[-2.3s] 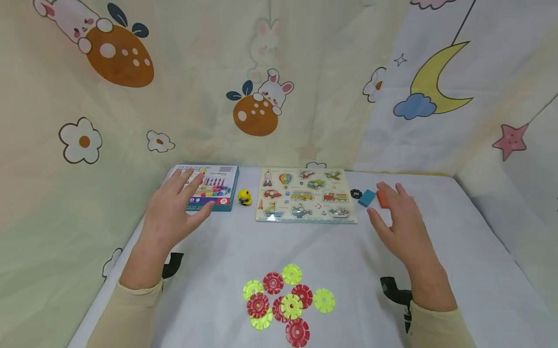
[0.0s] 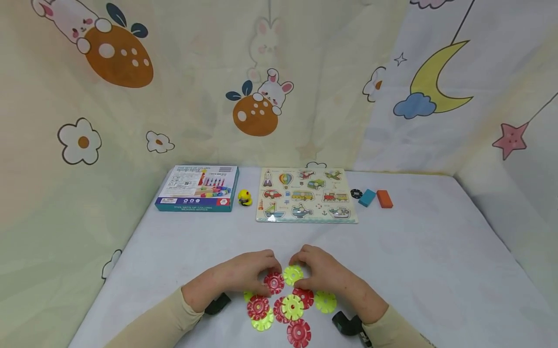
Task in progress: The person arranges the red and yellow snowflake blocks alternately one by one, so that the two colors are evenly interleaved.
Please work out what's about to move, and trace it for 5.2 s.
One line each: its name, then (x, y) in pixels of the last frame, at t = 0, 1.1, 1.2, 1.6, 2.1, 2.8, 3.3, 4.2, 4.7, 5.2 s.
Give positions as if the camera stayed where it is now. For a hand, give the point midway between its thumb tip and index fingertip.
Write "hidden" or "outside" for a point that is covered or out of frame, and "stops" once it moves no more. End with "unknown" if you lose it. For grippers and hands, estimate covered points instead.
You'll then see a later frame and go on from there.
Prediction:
red snowflake block: (274, 282) (271, 279) (271, 280) (274, 280) (260, 256) (221, 247) (219, 241) (217, 241) (217, 240) (216, 236)
yellow snowflake block: (293, 275) (293, 275) (293, 275) (293, 275) (293, 275) (293, 275) (293, 274) (295, 270) (288, 242) (252, 229)
left hand: (279, 287) (274, 282) (274, 284) (279, 286) (265, 262) (225, 242) (225, 243) (221, 245) stops

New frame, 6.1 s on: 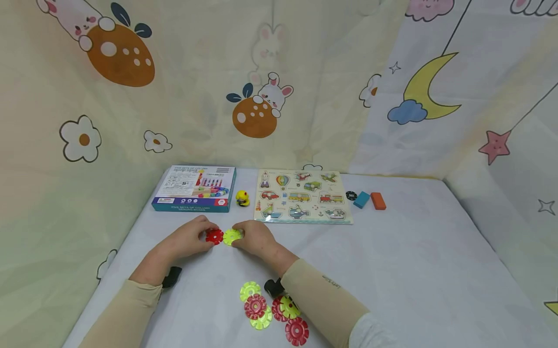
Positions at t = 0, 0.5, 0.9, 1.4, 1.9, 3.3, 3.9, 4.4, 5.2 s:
red snowflake block: (255, 306) (255, 306) (255, 306) (255, 306) (255, 308) (257, 308) (257, 235) (254, 238) (249, 237)
left hand: (218, 241) (225, 238) (231, 237) stops
right hand: (232, 238) (235, 237) (235, 238) (239, 252) (253, 310) (257, 303) (253, 236) stops

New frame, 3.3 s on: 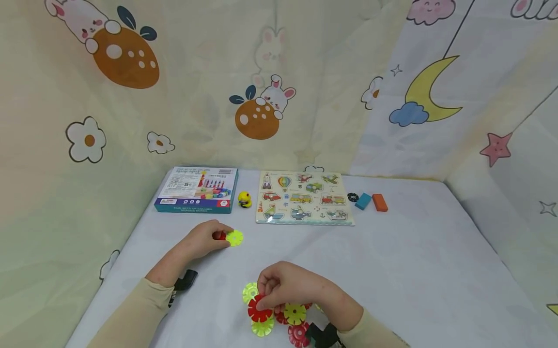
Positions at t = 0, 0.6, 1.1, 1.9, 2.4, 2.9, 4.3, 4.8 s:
red snowflake block: (260, 308) (260, 236) (256, 239) stops
yellow snowflake block: (251, 292) (251, 292) (251, 292) (251, 292) (251, 292) (251, 292) (263, 254) (273, 238)
left hand: (233, 239) (233, 239) (233, 239) (233, 240) (252, 239) stops
right hand: (260, 303) (255, 237) (253, 238) (257, 240) (257, 240) (256, 244) (258, 259) (271, 239)

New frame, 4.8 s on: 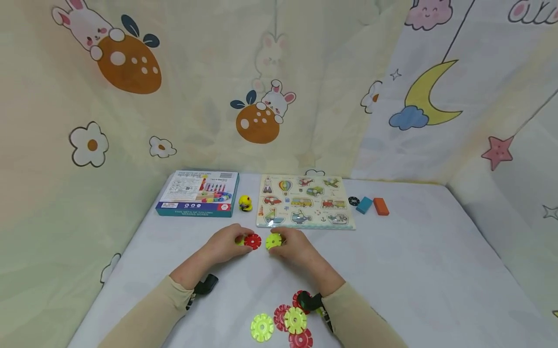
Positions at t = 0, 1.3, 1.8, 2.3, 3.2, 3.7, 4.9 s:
red snowflake block: (299, 299) (299, 299) (299, 299) (302, 298) (300, 239) (291, 240) (288, 240)
yellow snowflake block: (296, 320) (296, 320) (296, 320) (297, 314) (288, 311) stops
left hand: (254, 244) (273, 243) (273, 243) (273, 243) (273, 242) (273, 243) (289, 243)
right hand: (271, 242) (277, 240) (290, 273) (300, 306) (299, 241) (292, 241) (295, 244)

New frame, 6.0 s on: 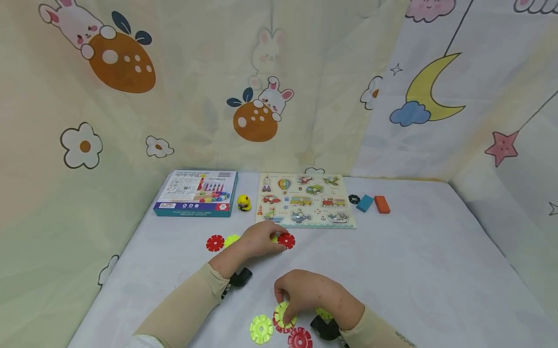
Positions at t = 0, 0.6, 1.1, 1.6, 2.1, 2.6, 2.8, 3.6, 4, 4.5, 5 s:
yellow snowflake block: (284, 314) (288, 282) (310, 238) (305, 241) stops
red snowflake block: (282, 324) (282, 324) (282, 324) (282, 324) (282, 324) (282, 324) (282, 324) (281, 325) (279, 327) (289, 298) (326, 240)
left hand: (288, 243) (288, 243) (289, 243) (289, 243) (290, 243) (307, 243) stops
right hand: (283, 316) (285, 280) (309, 239) (312, 242) (312, 244) (313, 244) (308, 249) (285, 322) (282, 331) (286, 298) (324, 239)

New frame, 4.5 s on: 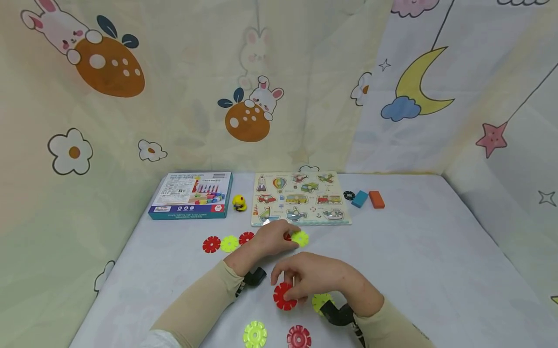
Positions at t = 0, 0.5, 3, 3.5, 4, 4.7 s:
red snowflake block: (285, 296) (321, 236) stops
red snowflake block: (299, 337) (299, 337) (299, 337) (311, 324) (322, 310) (316, 306)
yellow snowflake block: (322, 304) (322, 304) (322, 304) (322, 304) (327, 297) (335, 288)
left hand: (301, 240) (302, 240) (319, 239) stops
right hand: (281, 296) (320, 236) (269, 317) outside (297, 307) (334, 290)

